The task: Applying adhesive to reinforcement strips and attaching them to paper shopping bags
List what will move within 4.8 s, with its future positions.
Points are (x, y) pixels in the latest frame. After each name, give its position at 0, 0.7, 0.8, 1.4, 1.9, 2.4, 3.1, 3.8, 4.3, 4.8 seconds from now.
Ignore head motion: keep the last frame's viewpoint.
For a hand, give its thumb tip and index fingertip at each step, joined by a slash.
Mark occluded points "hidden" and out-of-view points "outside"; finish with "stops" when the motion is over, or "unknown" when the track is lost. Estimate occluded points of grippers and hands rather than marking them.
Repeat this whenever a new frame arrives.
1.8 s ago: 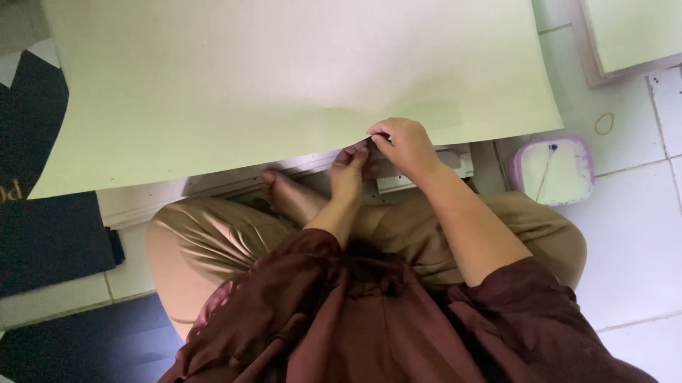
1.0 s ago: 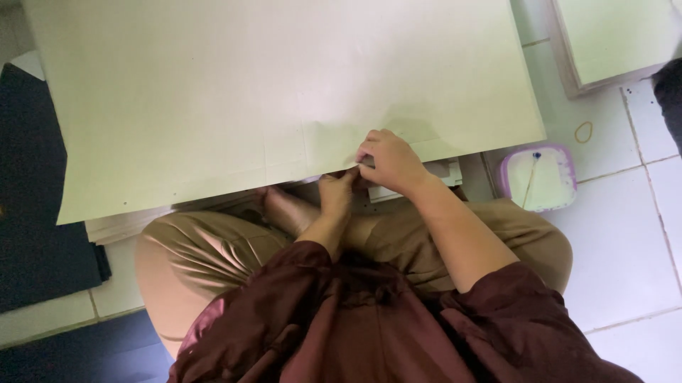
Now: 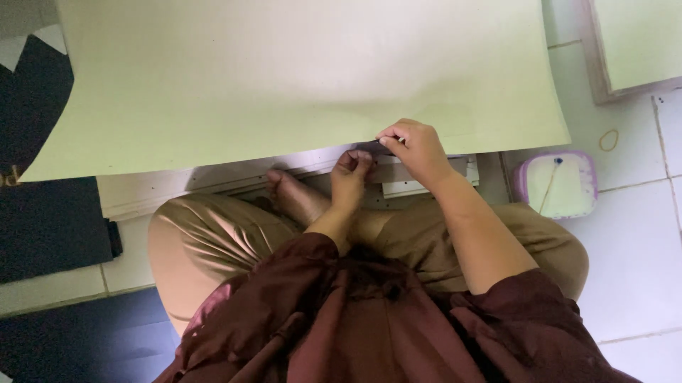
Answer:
large cream paper sheet with punched holes: (304, 77) (289, 64) (291, 62) (290, 77) (293, 76) (300, 77) (300, 78) (284, 120) stops
grey-white cardboard strip with two holes: hidden hidden hidden hidden hidden hidden hidden (404, 174) (382, 166) (389, 157)
left hand: (369, 157)/(366, 159) (378, 143)/(374, 140) (369, 141)/(366, 133) (402, 135)/(412, 138) (404, 146)/(406, 154) (409, 145)/(405, 146) (408, 150)/(404, 149) (347, 295)/(330, 260) outside outside
right hand: (381, 140)/(381, 142) (432, 136)/(429, 126) (436, 124)/(434, 126) (437, 146)/(436, 132) (411, 146)/(411, 140) (413, 145)/(415, 141) (412, 144)/(417, 143) (446, 156)/(451, 152) (395, 171)/(401, 161) (401, 164)/(405, 147)

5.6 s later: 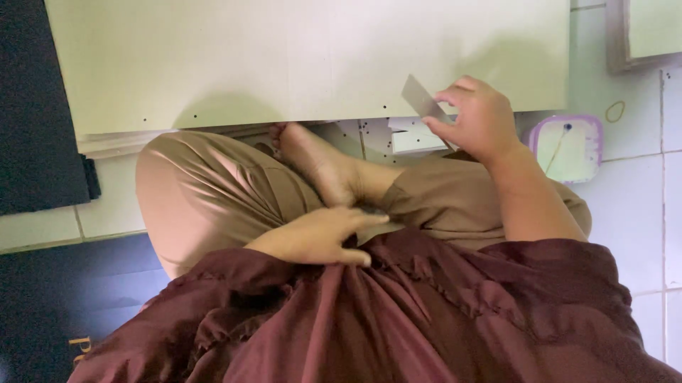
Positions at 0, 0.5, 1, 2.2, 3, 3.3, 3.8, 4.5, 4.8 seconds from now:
grey-white cardboard strip with two holes: (428, 106) (453, 96) (415, 118) (391, 122) (395, 121) (390, 122) (423, 145) (442, 92) (401, 140)
grey-white cardboard strip with two holes: hidden hidden hidden hidden hidden (401, 124) (546, 52) (460, 131) (460, 131)
left hand: (366, 259)/(384, 223) (373, 274)/(364, 275) (417, 149)/(407, 134) (391, 142)/(388, 133) (393, 146)/(390, 133) (390, 144)/(390, 134) (402, 170)/(400, 146) (396, 113)/(396, 90) (382, 163)/(384, 122)
right hand: (428, 120)/(439, 100) (455, 90)/(457, 88) (418, 112)/(418, 112) (416, 92)/(430, 73) (394, 121)/(395, 116) (403, 119)/(395, 121) (543, 56)/(540, 50) (443, 115)/(448, 79) (426, 150)/(420, 124)

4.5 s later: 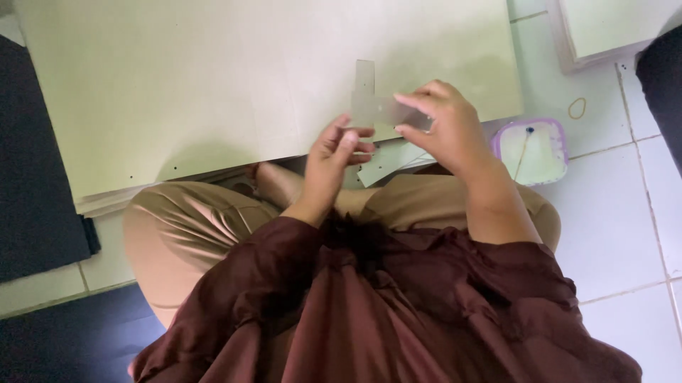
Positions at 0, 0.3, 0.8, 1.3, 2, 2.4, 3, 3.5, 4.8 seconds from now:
grey-white cardboard strip with two holes: (389, 111) (361, 159) (363, 177) (344, 141) (338, 138) (334, 133) (334, 134) (313, 103) (335, 111)
thin glue brush with blue tip: (523, 152) (523, 152) (523, 152) (539, 137) (574, 136) (585, 162) (614, 177) (633, 182) (354, 123)
left hand: (351, 134)/(350, 112) (348, 182)/(343, 143) (344, 198)/(345, 170) (323, 179)/(309, 154) (323, 176)/(310, 157) (316, 174)/(306, 154) (316, 175)/(305, 155) (300, 154)/(289, 137) (322, 144)/(306, 127)
right hand: (398, 130)/(396, 96) (390, 164)/(379, 141) (381, 185)/(377, 165) (535, 153)/(567, 152) (572, 154)/(609, 154) (610, 189)/(610, 186) (638, 208)/(641, 211) (650, 220)/(655, 220) (383, 146)/(384, 142)

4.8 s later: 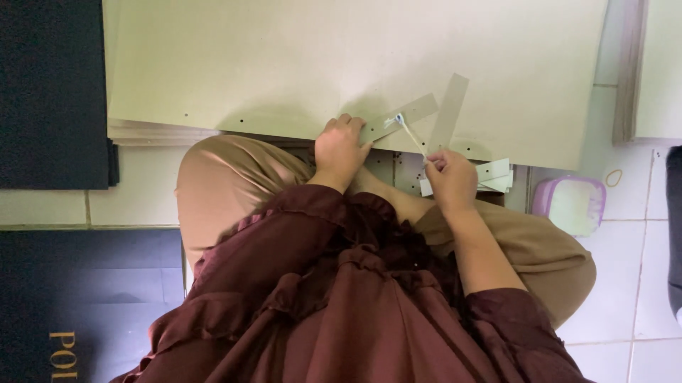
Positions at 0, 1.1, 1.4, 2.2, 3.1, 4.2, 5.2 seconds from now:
thin glue brush with blue tip: (413, 138) (403, 150) (406, 146) (397, 152) (402, 149) (405, 148) (407, 139)
right hand: (428, 167)/(429, 164) (421, 171)/(427, 169) (418, 176)/(422, 173) (409, 181)/(414, 180) (416, 176)/(418, 172) (422, 179)/(426, 177) (416, 167)/(421, 166)

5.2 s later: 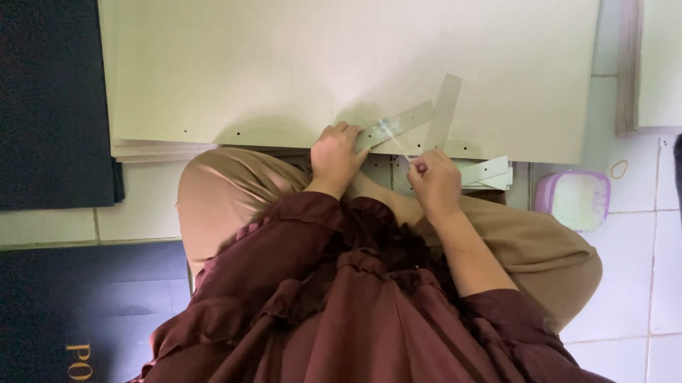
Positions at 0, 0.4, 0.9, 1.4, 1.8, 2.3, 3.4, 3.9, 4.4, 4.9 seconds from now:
grey-white cardboard strip with two holes: (392, 127) (392, 127) (391, 127) (392, 125) (392, 126) (392, 125) (391, 127) (391, 126) (404, 109) (378, 134)
thin glue brush with blue tip: (399, 144) (401, 145) (408, 149) (424, 147) (426, 145) (413, 136) (409, 153) (423, 145) (602, 215) (554, 195)
left hand: (367, 152)/(360, 133) (367, 154)/(361, 134) (366, 154)/(359, 133) (367, 153)/(360, 133) (366, 152)/(359, 133) (367, 152)/(359, 134) (366, 151)/(358, 134) (367, 152)/(360, 133) (369, 152)/(359, 127) (364, 182)/(349, 168)
right hand: (412, 170)/(416, 169) (413, 170)/(417, 169) (424, 174)/(428, 174) (436, 173)/(441, 172) (439, 170)/(442, 169) (423, 163)/(426, 164) (422, 180)/(425, 179) (438, 179)/(441, 174) (621, 239)/(616, 239) (463, 169)/(470, 161)

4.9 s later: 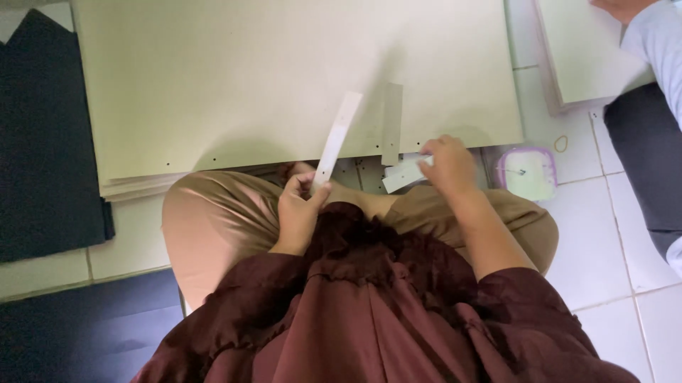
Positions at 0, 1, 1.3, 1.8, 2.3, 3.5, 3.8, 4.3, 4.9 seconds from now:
grey-white cardboard strip with two holes: (336, 144) (338, 142) (337, 141) (341, 144) (367, 155) (366, 164) (366, 163) (365, 160) (357, 166)
grey-white cardboard strip with two holes: (392, 124) (393, 121) (390, 123) (405, 117) (373, 174) (374, 167) (372, 168) (364, 156) (355, 162)
left hand: (331, 188)/(317, 178) (331, 180)/(315, 173) (330, 181)/(315, 174) (331, 182)/(315, 172) (340, 191)/(331, 168) (339, 199)/(336, 172) (338, 199)/(336, 172) (331, 188)/(323, 163) (329, 180)/(322, 168)
right hand: (421, 164)/(426, 156) (395, 167)/(387, 144) (383, 160)/(394, 145) (432, 144)/(429, 135) (417, 155)/(413, 131) (412, 148)/(410, 138) (410, 148)/(409, 139) (413, 145)/(413, 138) (401, 148)/(400, 143)

